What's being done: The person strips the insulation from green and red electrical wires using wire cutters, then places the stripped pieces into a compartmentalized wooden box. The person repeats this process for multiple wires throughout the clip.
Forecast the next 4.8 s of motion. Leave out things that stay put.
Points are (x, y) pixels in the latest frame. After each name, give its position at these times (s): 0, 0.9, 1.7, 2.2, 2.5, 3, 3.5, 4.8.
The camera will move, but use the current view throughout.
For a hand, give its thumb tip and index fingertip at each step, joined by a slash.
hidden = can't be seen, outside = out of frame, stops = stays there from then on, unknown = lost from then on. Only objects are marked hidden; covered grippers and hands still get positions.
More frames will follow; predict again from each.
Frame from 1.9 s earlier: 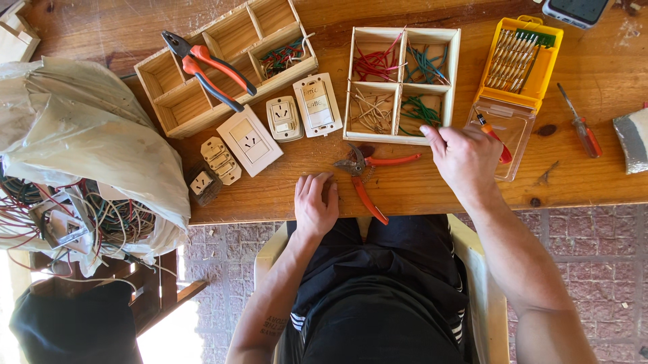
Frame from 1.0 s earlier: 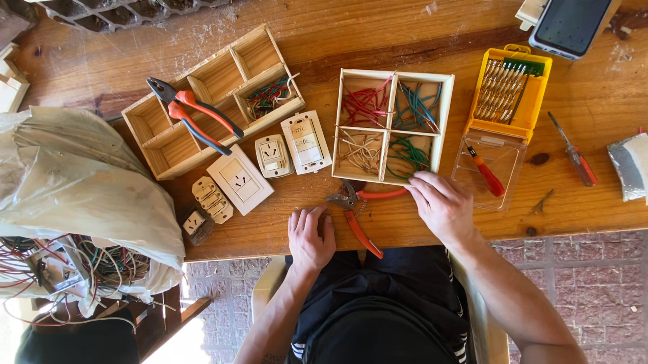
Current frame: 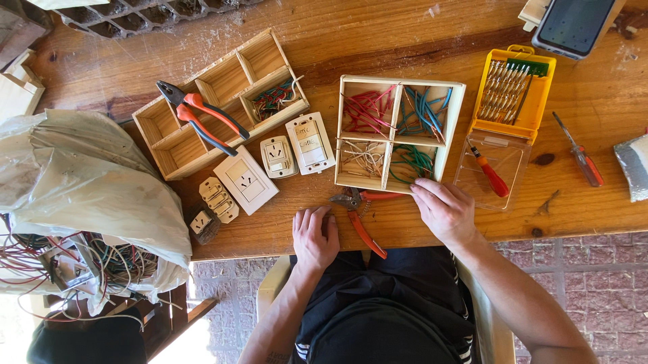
square four-compartment wooden box of sorted wires: (396, 135) (397, 133) (391, 134) (387, 133) (386, 136) (392, 133) (395, 121) (430, 106)
orange-handled cutting shears: (362, 211) (362, 211) (362, 211) (362, 211) (362, 211) (362, 211) (362, 211) (274, 252)
left hand: (330, 217)/(329, 209) (347, 156)/(344, 142) (389, 162)/(391, 149) (426, 153)/(424, 124) (333, 123)/(350, 101) (370, 127)/(363, 126) (331, 177)/(328, 180) (156, 300)/(154, 295)
right hand: (413, 186)/(409, 187) (411, 187)/(411, 190) (413, 189)/(411, 190) (417, 190)/(413, 189) (415, 190)/(412, 189) (412, 190)/(411, 190) (410, 184)/(410, 181) (282, 264)/(269, 255)

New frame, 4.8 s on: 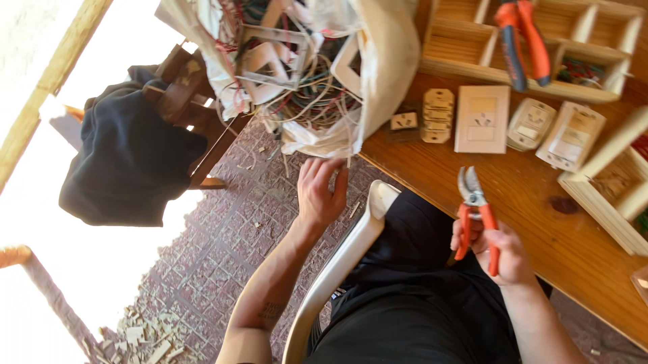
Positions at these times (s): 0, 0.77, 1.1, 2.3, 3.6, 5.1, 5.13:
orange-handled cutting shears: (476, 215) (380, 150) (389, 148) (499, 223) outside (585, 296) (585, 295)
length of red wire: hidden (337, 128) (341, 149) (429, 223) (639, 272) (582, 255) (581, 254)
left hand: (344, 168)/(344, 162) (336, 138)/(327, 143) (324, 175)/(315, 177) (381, 223)/(380, 215) (616, 275)/(612, 277) (574, 256)/(575, 254) (572, 254)/(572, 251)
right hand: (487, 232)/(460, 213) (375, 152)/(371, 158) (387, 147)/(382, 154) (485, 241)/(486, 213) outside/(644, 327) (579, 295)/(559, 286) (579, 293)/(558, 284)

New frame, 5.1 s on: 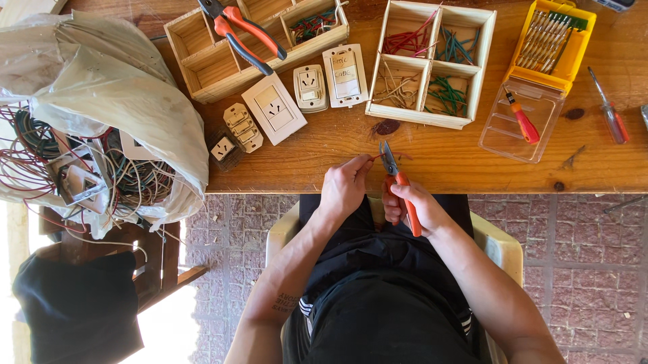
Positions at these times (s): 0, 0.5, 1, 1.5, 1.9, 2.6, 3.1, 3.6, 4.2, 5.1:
orange-handled cutting shears: (399, 185) (385, 180) (392, 183) (386, 189) (384, 190) (382, 182) (379, 184) (380, 181) (384, 181) (423, 177)
length of red wire: (377, 157) (371, 153) (369, 140) (357, 152) (359, 148) (361, 153) (360, 155) (360, 154) (359, 158) (351, 159)
left hand: (369, 162)/(372, 158) (357, 159)/(361, 158) (344, 149)/(350, 144) (355, 154)/(350, 167) (345, 157)/(345, 154) (359, 157)/(359, 156) (357, 157)/(357, 156) (360, 158)/(360, 156) (359, 159)/(359, 158) (342, 145)/(345, 142)
right hand: (392, 187)/(383, 190) (381, 175)/(370, 185) (390, 177)/(376, 186) (381, 188)/(373, 191) (378, 190)/(371, 192) (377, 182)/(373, 187) (372, 182)/(371, 194) (379, 174)/(378, 187) (397, 174)/(366, 191) (440, 172)/(399, 177)

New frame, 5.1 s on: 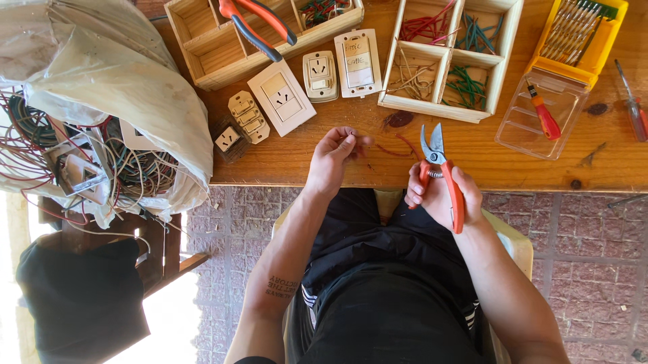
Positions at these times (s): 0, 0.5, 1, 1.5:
length of red wire: (361, 153) (379, 157) (394, 167) (397, 173)
left hand: (352, 137)/(355, 134) (368, 149)/(367, 145) (383, 160)/(381, 155) (384, 173)/(380, 169)
right hand: (457, 169)/(413, 172) (423, 187)/(420, 174) (407, 180)/(427, 173) (414, 181)/(433, 171)

